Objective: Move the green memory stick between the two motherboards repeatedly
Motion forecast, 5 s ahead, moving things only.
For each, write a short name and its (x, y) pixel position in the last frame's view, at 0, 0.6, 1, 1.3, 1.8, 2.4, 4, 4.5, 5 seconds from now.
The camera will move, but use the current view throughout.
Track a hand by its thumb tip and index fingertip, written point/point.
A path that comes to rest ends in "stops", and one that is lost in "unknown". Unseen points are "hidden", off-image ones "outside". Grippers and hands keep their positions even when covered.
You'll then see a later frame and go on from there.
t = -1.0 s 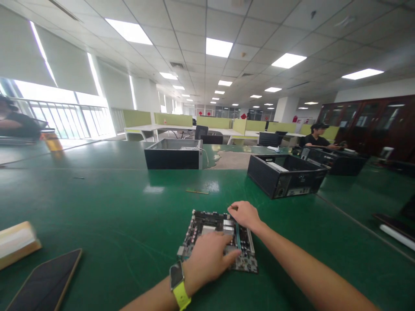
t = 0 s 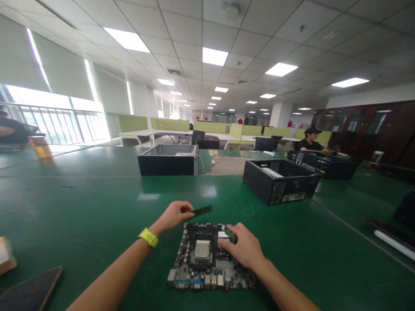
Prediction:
bare motherboard: (213, 257) (213, 257) (213, 257) (213, 260) (190, 236) (126, 207) stops
black computer case with teal fan: (281, 181) (281, 181) (281, 181) (281, 181) (280, 180) (272, 192) (219, 245) stops
green memory stick with white label: (231, 235) (223, 223) (222, 222) (233, 213) (249, 201) (266, 188) hidden hidden hidden
dark green memory stick: (200, 212) (209, 226) (208, 225) (128, 193) stops
left hand: (193, 211)/(192, 212) (202, 226)/(201, 226) (201, 226)/(204, 218) (232, 286)/(237, 253) (203, 257)/(208, 249) (150, 210)/(155, 200) unknown
right hand: (222, 239)/(227, 226) (221, 224)/(219, 221) (218, 224)/(219, 220) (240, 191)/(243, 187) (274, 173)/(275, 174) (263, 186)/(262, 188) (236, 217)/(234, 215) stops

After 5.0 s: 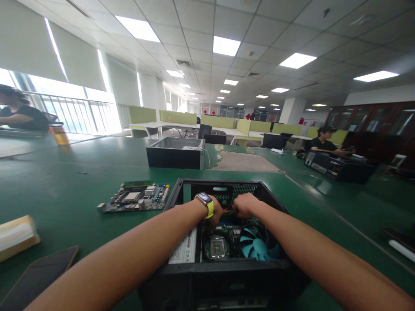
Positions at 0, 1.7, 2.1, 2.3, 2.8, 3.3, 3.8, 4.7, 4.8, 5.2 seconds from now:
bare motherboard: (136, 199) (136, 199) (136, 199) (136, 199) (136, 199) (136, 199) (137, 198) (216, 247) (217, 252) (217, 252)
black computer case with teal fan: (224, 243) (224, 243) (224, 243) (225, 238) (254, 218) (280, 184) (286, 179) stops
green memory stick with white label: hidden hidden (187, 250) (173, 268) (217, 221) (258, 201) (259, 194) (232, 219) stops
dark green memory stick: (137, 183) (137, 183) (137, 183) (137, 183) (137, 183) (137, 183) (137, 183) (137, 183) (137, 183) (211, 219)
left hand: (214, 238)/(211, 226) (205, 173)/(210, 171) (158, 206)/(151, 197) (160, 205)/(152, 199) (160, 206)/(152, 199) (160, 206)/(152, 198) (155, 205)/(153, 198) (248, 281)/(244, 269) (224, 241)/(223, 234) (194, 220)/(198, 216)
right hand: (240, 215)/(238, 213) (229, 196)/(231, 198) outside outside (187, 254)/(190, 250) (262, 198)/(256, 196) (263, 195)/(260, 194) (229, 217)/(231, 209) (228, 219)/(230, 211) (228, 218)/(226, 216)

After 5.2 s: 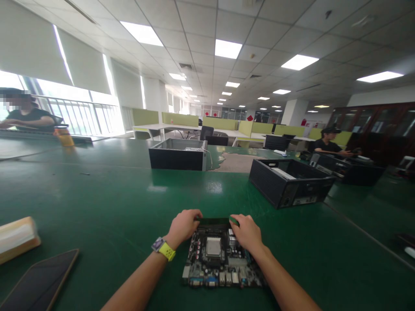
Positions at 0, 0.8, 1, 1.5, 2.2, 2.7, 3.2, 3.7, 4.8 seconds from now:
bare motherboard: (222, 256) (222, 256) (222, 256) (222, 256) (222, 256) (222, 256) (222, 256) (220, 256) (130, 198)
left hand: (197, 223)/(201, 219) (199, 220)/(200, 223) (199, 222)/(199, 224) (197, 223)/(197, 225) (195, 224)/(197, 225) (194, 224)/(196, 224) (207, 222)/(208, 214) (251, 293)/(248, 284) (147, 202)/(145, 201)
right hand: (232, 222)/(230, 219) (233, 222)/(231, 222) (233, 222)/(231, 224) (233, 222)/(230, 223) (232, 222)/(231, 223) (233, 222)/(230, 222) (233, 221)/(230, 220) (235, 217)/(233, 218) (290, 174)/(288, 174)

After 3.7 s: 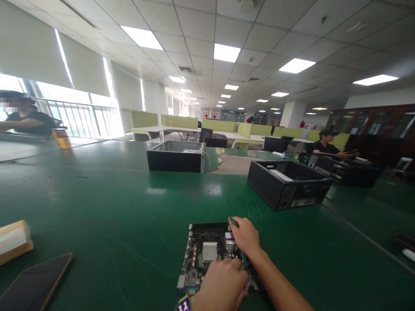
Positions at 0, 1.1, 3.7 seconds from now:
bare motherboard: (217, 259) (126, 201) (126, 202)
black computer case with teal fan: (289, 184) (286, 183) (225, 247)
left hand: (247, 298)/(244, 289) (143, 205)/(142, 203) (209, 230)/(216, 227)
right hand: (232, 219)/(230, 221) (288, 176)/(286, 176) (241, 221)/(238, 213)

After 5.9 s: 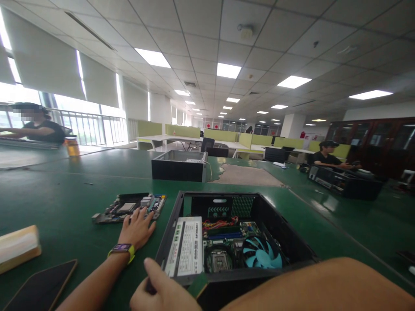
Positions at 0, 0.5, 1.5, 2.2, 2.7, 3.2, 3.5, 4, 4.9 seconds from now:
black computer case with teal fan: hidden (248, 233) (269, 205) (278, 198) (287, 194) (293, 192) stops
green memory stick with white label: hidden (223, 257) (223, 221) (241, 206) hidden hidden hidden (214, 247) (213, 241)
left hand: (154, 223)/(154, 213) (154, 223)/(154, 213) (154, 223)/(154, 214) (154, 223)/(154, 214) (155, 223)/(154, 214) (157, 222)/(156, 213) (161, 219)/(160, 209) (216, 239)/(208, 250) (202, 249)/(203, 242)

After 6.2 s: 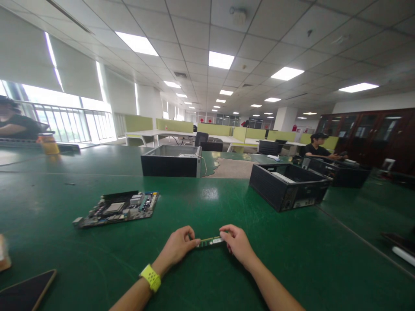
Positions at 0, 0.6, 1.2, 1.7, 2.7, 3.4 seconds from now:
green memory stick with white label: (210, 241) (211, 234) (209, 232) (209, 236) (208, 233) (207, 232)

